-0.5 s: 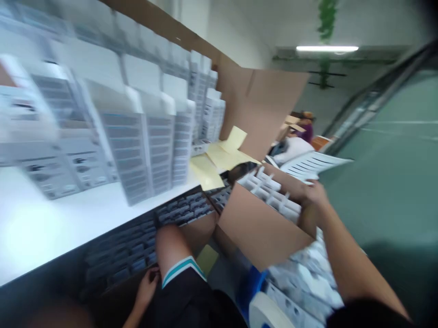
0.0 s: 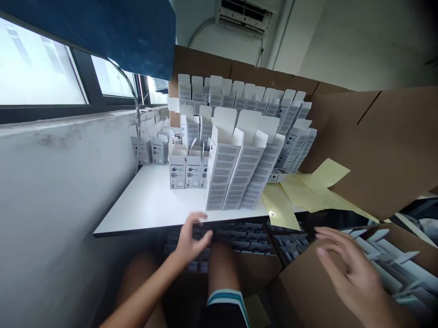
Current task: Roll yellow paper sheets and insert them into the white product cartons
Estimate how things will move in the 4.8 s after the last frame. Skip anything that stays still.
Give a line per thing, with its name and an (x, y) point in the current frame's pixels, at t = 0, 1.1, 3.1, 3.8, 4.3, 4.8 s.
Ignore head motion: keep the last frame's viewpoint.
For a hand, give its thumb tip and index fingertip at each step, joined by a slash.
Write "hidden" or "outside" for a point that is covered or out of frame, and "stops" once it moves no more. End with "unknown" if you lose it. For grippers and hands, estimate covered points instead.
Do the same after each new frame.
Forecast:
tall white SilverCrest carton: (222, 169) (290, 234) outside hidden hidden hidden
left hand: (208, 231)/(204, 218) (258, 261)/(244, 224) (207, 293)/(206, 291) (208, 293)/(211, 291) (231, 212)/(219, 189) (237, 185)/(227, 164)
right hand: (314, 243)/(312, 231) (261, 282)/(279, 244) outside unknown

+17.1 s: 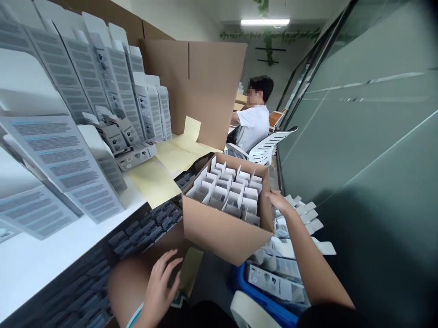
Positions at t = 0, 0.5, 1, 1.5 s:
tall white SilverCrest carton: (60, 166) (60, 166) (60, 166) (75, 161)
left hand: (177, 271)/(182, 260) (130, 323)/(133, 311) outside outside

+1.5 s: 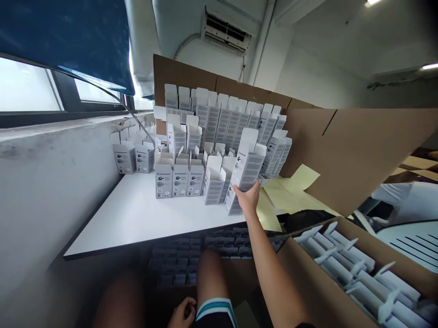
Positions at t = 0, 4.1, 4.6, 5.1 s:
tall white SilverCrest carton: (246, 174) (390, 211) hidden hidden
open brown cardboard box: (356, 281) (356, 281) (356, 281) (371, 302)
right hand: (235, 185)/(254, 177) (377, 226)/(405, 216) unknown

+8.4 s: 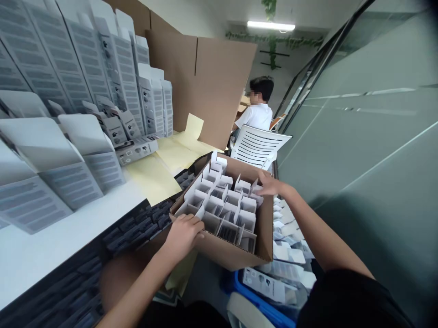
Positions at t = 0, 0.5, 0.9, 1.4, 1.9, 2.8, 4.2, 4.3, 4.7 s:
white SilverCrest carton: (257, 193) (257, 193) (256, 195) (265, 185) (269, 180) (273, 189) (285, 184) (279, 183) (276, 175)
open brown cardboard box: (224, 211) (223, 211) (223, 212) (223, 208) (220, 205) (216, 203) (219, 218) (219, 218) (222, 213)
left hand: (202, 233)/(199, 234) (201, 231)/(199, 233) (201, 232)/(198, 233) (201, 229)/(199, 230) (203, 228)/(200, 228) (203, 225)/(199, 225) (205, 225)/(202, 224) stops
right hand: (254, 192)/(252, 171) (250, 193)/(249, 175) (256, 191)/(248, 171) (267, 166)/(257, 155) (257, 161)/(246, 153) (255, 173)/(242, 169) (242, 121)/(234, 120) (241, 123)/(233, 122) (262, 125)/(246, 133)

